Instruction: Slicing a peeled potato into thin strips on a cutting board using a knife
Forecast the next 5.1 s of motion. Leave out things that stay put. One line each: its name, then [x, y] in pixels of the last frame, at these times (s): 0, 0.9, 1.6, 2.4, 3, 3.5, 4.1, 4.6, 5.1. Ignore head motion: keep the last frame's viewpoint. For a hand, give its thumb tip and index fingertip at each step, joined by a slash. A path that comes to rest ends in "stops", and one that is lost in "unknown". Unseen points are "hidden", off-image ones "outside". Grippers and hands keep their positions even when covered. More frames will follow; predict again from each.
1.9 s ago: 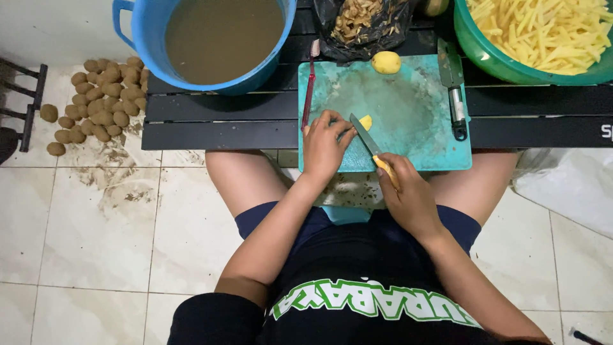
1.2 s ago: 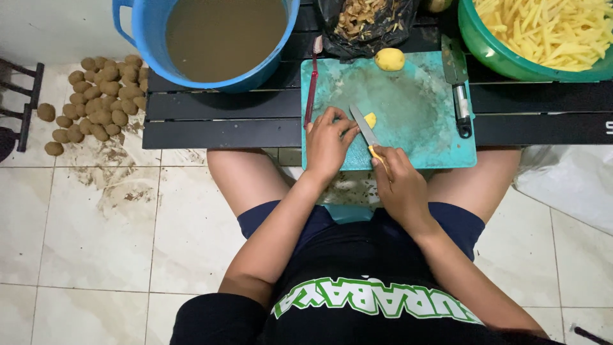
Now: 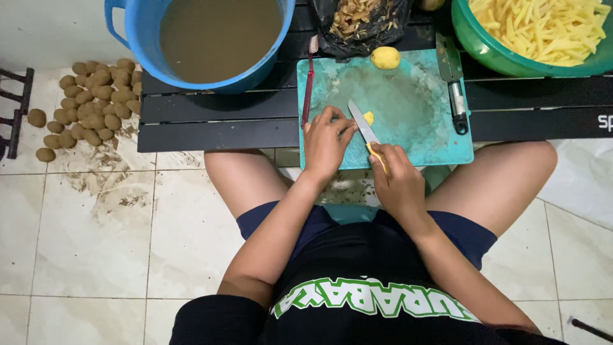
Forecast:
orange-handled knife: [369, 137] [415, 128] [421, 46] [392, 87] [413, 119] [413, 131] [399, 137] [396, 129] [401, 137]
left hand: [356, 130]/[355, 128] [357, 130]/[354, 126] [354, 130]/[351, 126] [353, 129]/[351, 126] [365, 133]/[362, 120] [356, 116]/[362, 100] [349, 123]/[348, 109] [353, 127]/[358, 107] [364, 119]/[356, 120]
right hand: [369, 157]/[371, 149] [412, 149]/[421, 133] [437, 70]/[438, 59] [407, 98]/[404, 92] [411, 143]/[417, 126] [417, 152]/[423, 136] [411, 152]/[409, 139] [405, 148]/[403, 131] [411, 154]/[411, 140]

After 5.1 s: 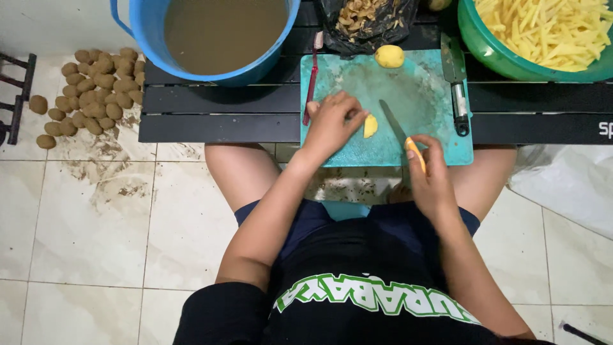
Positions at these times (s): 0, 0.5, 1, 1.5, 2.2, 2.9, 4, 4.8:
orange-handled knife: [403, 136] [405, 135] [400, 155] [399, 157] [396, 155] [418, 94] [411, 122] [397, 145]
left hand: [367, 117]/[359, 117] [374, 131]/[367, 122] [381, 127]/[365, 123] [381, 126]/[365, 122] [380, 127]/[364, 123] [378, 127]/[364, 122] [368, 124]/[363, 118] [371, 134]/[366, 124]
right hand: [413, 153]/[413, 139] [411, 155]/[413, 140] [405, 172]/[406, 162] [401, 175]/[404, 165] [396, 174]/[397, 165] [422, 113]/[425, 95] [422, 134]/[424, 123] [404, 166]/[405, 149]

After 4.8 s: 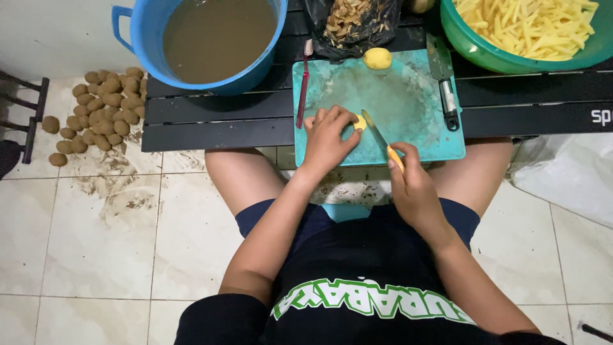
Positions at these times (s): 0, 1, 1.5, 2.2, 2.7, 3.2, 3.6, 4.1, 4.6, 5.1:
orange-handled knife: [384, 142] [378, 150] [382, 142] [368, 141] [383, 157] [380, 147] [371, 143] [370, 138] [392, 159] [412, 132]
right hand: [392, 161]/[392, 145] [383, 172]/[383, 161] [389, 161]/[391, 150] [373, 162]/[371, 149] [390, 182]/[389, 168] [386, 165]/[387, 150] [378, 165]/[377, 150] [372, 159]/[373, 148] [408, 175]/[405, 165] [431, 135]/[429, 137]

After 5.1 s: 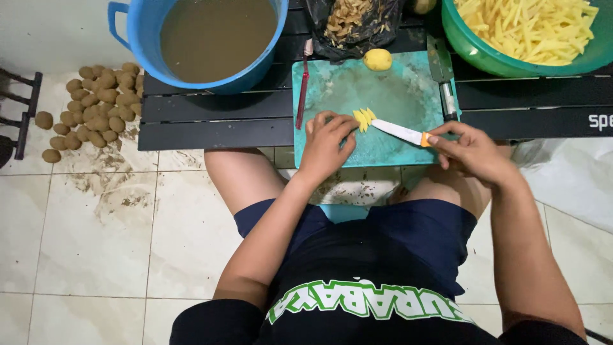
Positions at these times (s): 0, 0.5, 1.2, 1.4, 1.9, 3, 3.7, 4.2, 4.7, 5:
orange-handled knife: [412, 136] [406, 125] [402, 124] [415, 116] [436, 120] [563, 59] [441, 121] [425, 123] [386, 138] [399, 137]
small piece of peeled potato: [364, 119] [364, 118] [369, 112] [384, 103] [406, 102] hidden hidden hidden hidden hidden
whole peeled potato: [377, 60] [377, 60] [377, 60] [377, 60] [377, 60] hidden [372, 79] [364, 116] [356, 117] [355, 117]
left hand: [353, 136]/[358, 126] [352, 136]/[356, 125] [339, 122]/[339, 111] [342, 123]/[340, 115] [366, 124]/[363, 117] outside [379, 66]/[375, 64] [367, 116]/[369, 109] [358, 133]/[356, 111] [361, 133]/[357, 105]
right hand: [431, 140]/[429, 141] [422, 124]/[419, 129] [420, 124]/[417, 128] [438, 119]/[432, 120] [459, 125]/[451, 124] [556, 89]/[575, 70] [450, 141]/[449, 127] [431, 142]/[434, 125] [396, 158]/[395, 144] [411, 156]/[411, 141]

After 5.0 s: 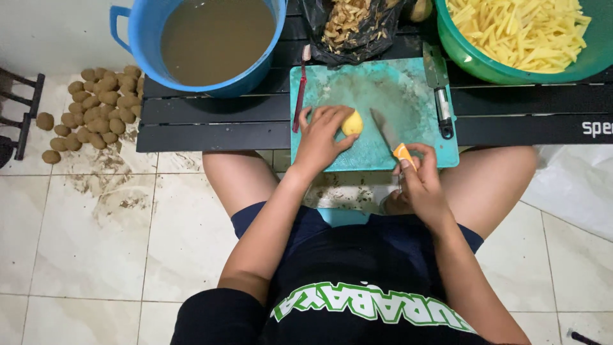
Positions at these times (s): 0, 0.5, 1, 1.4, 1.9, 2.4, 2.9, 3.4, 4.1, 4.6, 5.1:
orange-handled knife: [394, 143] [386, 145] [417, 138] [398, 150] [353, 165] [352, 161] [384, 158] [380, 152] [373, 97] [404, 127] [385, 137]
whole peeled potato: [351, 123] [348, 119] [331, 111] [319, 107] [315, 106] [294, 91] [286, 104] [282, 107] [284, 106] [354, 117] [358, 120]
left hand: [356, 139]/[353, 111] [355, 133]/[337, 109] [338, 120]/[318, 104] [326, 117]/[307, 102] [322, 114]/[303, 101] [295, 96]/[279, 87] [286, 109]/[271, 101] [284, 114]/[267, 104] [285, 111]/[269, 102] [362, 129]/[351, 110] [360, 135]/[359, 113]
right hand: [406, 162]/[406, 147] [395, 166]/[396, 148] [427, 156]/[428, 144] [407, 167]/[407, 159] [366, 183]/[364, 174] [368, 178]/[365, 172] [395, 174]/[394, 169] [392, 172]/[394, 157] [388, 115]/[387, 105] [415, 145]/[416, 134] [389, 156]/[393, 141]

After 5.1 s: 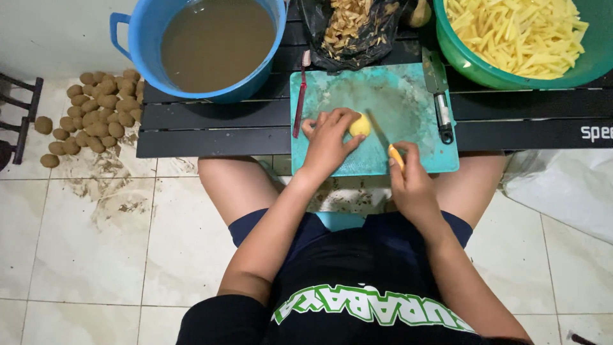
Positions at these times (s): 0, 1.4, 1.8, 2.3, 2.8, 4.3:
orange-handled knife: [387, 143] [375, 134] [392, 154] [377, 133] [372, 132] [371, 132]
right hand: [391, 162]/[394, 147] [380, 148]/[386, 160] [402, 168]/[403, 182] [381, 154]/[385, 155] [377, 151]/[383, 160] [375, 155]/[385, 163]

